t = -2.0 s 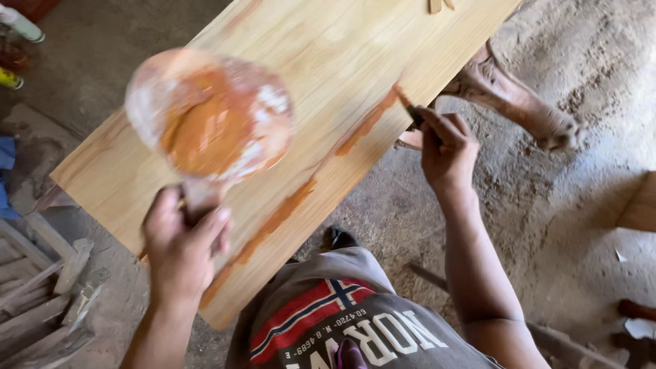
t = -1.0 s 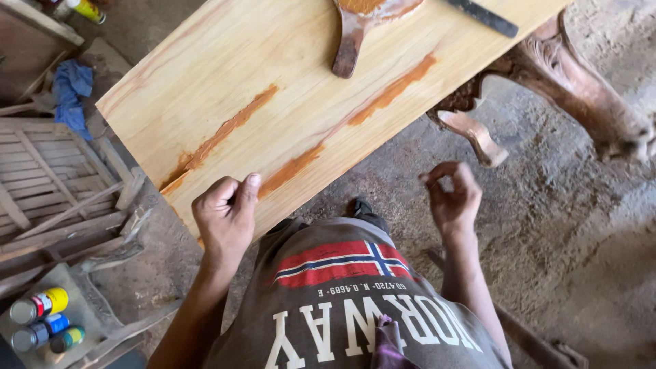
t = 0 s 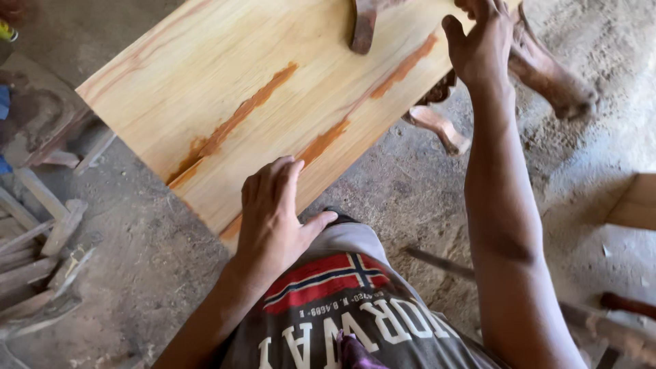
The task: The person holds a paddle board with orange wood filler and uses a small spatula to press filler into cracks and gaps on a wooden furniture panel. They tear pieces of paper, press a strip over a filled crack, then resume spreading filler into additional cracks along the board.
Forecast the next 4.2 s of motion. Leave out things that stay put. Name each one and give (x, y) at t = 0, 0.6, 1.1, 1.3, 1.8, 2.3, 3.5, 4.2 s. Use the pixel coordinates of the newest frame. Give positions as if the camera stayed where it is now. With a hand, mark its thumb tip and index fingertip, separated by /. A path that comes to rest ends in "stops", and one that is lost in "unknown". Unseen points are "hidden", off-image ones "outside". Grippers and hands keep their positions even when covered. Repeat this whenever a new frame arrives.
small dark metal spatula: hidden (449, 72) (435, 110) (445, 100) (395, 143) (411, 118) (439, 88) (467, 87)
left hand: (332, 217)/(301, 161) (356, 192)/(309, 129) (361, 191)/(313, 132) (360, 192)/(312, 130) (352, 193)/(308, 132) (355, 192)/(310, 128) (353, 195)/(307, 131) (351, 194)/(305, 130)
right hand: (453, 23)/(461, 6) (451, 77)/(443, 75) (429, 115)/(409, 106) (434, 102)/(419, 98) (410, 151)/(395, 137) (416, 128)/(405, 118) (450, 87)/(422, 89) (475, 93)/(472, 75)

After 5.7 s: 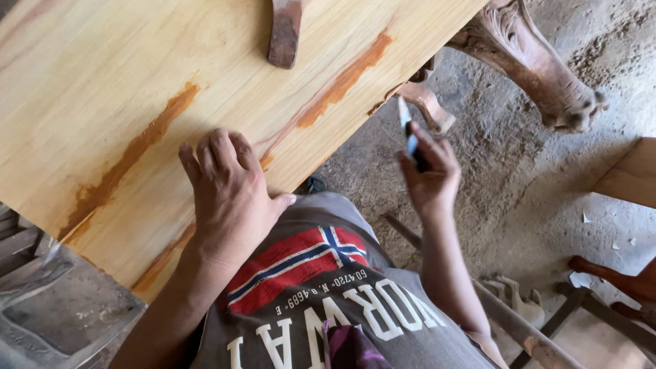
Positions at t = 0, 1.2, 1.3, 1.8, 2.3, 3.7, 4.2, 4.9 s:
small dark metal spatula: (409, 133) (387, 92) (383, 88) (389, 86) (422, 43) (417, 49) (437, 27) (353, 123)
left hand: (290, 198)/(230, 135) (305, 189)/(248, 125) (307, 190)/(247, 124) (309, 189)/(250, 124) (308, 190)/(252, 125) (305, 182)/(249, 118) (304, 184)/(247, 119) (143, 210)/(135, 225)
right hand: (401, 153)/(413, 129) (414, 106)/(400, 95) (407, 99)/(395, 88) (402, 96)/(385, 83) (444, 52)/(434, 49) (433, 56)/(427, 49) (463, 29)/(456, 34) (382, 118)/(362, 114)

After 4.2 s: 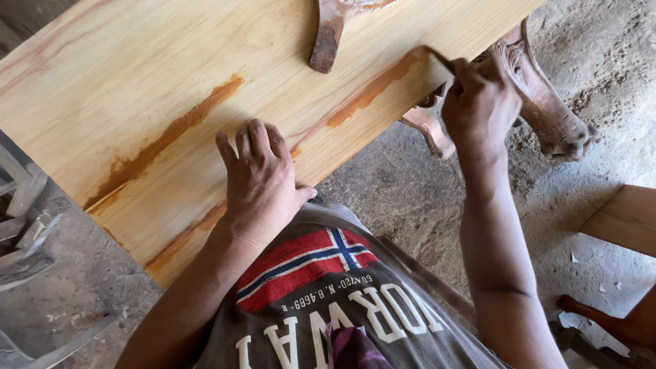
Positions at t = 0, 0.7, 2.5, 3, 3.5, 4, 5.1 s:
small dark metal spatula: (445, 64) (364, 139) hidden hidden hidden hidden hidden
left hand: (312, 193)/(266, 125) (159, 196)/(149, 211) (233, 244)/(218, 248) (273, 246)/(276, 243) (301, 275)/(317, 271) outside outside
right hand: (468, 67)/(462, 72) (393, 136)/(374, 132) (361, 208)/(368, 215) (331, 357)/outside outside outside outside

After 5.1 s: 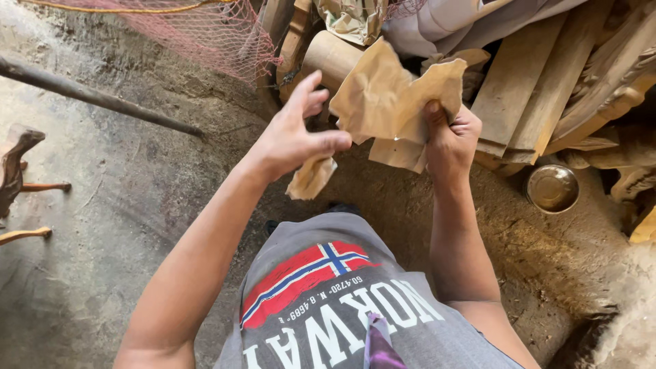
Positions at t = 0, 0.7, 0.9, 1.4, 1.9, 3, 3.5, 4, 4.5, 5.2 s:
crumpled brown paper sheet: (384, 105) (356, 98) (350, 100) (366, 130) (364, 153) (371, 169) (366, 167) (361, 154) (356, 150) (369, 128)
narrow torn paper strip: hidden hidden hidden hidden hidden hidden hidden (410, 133) (398, 105) (491, 132)
left hand: (347, 144)/(317, 73) (337, 63)/(337, 59) (331, 65)/(330, 61) (374, 98)/(359, 45) (374, 102)/(368, 99) (382, 107)/(380, 115) (392, 131)/(381, 120) (385, 116)/(377, 115) (386, 128)/(378, 107) (371, 99)/(368, 82)
right hand: (433, 101)/(421, 101) (391, 127)/(385, 121) (401, 124)/(388, 126) (392, 101)/(389, 108) (385, 110)/(392, 97) (391, 114)/(400, 112) (395, 119)/(396, 115) (393, 119)/(400, 107) (397, 114)/(401, 110) (479, 118)/(482, 115)

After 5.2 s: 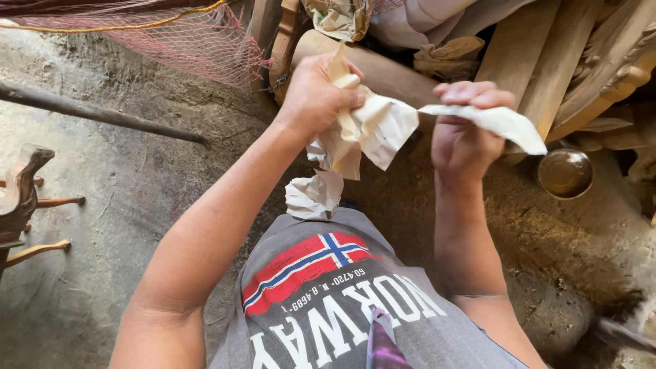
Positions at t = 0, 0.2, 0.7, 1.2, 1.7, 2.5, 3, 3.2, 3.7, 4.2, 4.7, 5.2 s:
crumpled brown paper sheet: (357, 128) (376, 85) (421, 63) (407, 62) (407, 62) hidden hidden hidden hidden hidden hidden hidden
narrow torn paper strip: (490, 121) (583, 118) (510, 151) (452, 123) (315, 126) outside outside outside outside outside outside outside
left hand: (365, 95)/(360, 78) (384, 31)/(376, 13) (431, 75)/(449, 33) (387, 91)/(403, 40) (312, 150)/(312, 155) (146, 316)/(150, 314) outside outside (61, 359)/(65, 366) (68, 359)/(70, 361) (74, 357)/(72, 359) (69, 358)/(67, 362)
right hand: (476, 107)/(480, 104) (582, 110)/(569, 106) (501, 161)/(494, 165) (457, 125)/(458, 126) (346, 123)/(348, 117) (132, 264)/(135, 259) outside outside outside outside outside (36, 338)/outside

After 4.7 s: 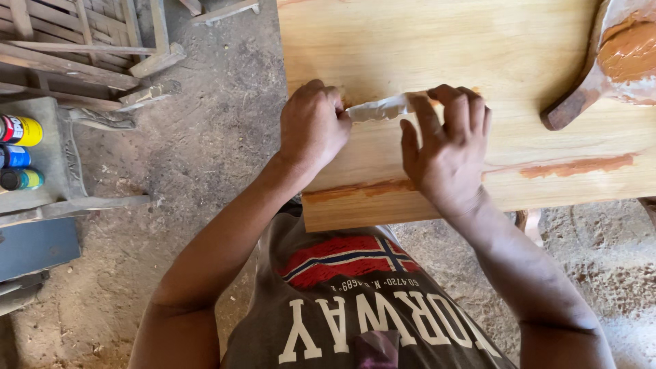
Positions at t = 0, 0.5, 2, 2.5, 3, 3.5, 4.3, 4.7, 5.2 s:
left hand: (337, 114)/(335, 116) (339, 113)/(336, 113) (364, 161)/(358, 119) (358, 159)/(347, 130) (366, 164)/(367, 140) (384, 177)/(368, 148) (303, 280)/(303, 275) (288, 326)/(290, 326) outside
right hand: (413, 122)/(419, 102) (359, 177)/(340, 155) (377, 169)/(396, 108) (378, 160)/(387, 110) (371, 176)/(386, 136) (398, 168)/(423, 133) (337, 323)/(341, 328) outside outside

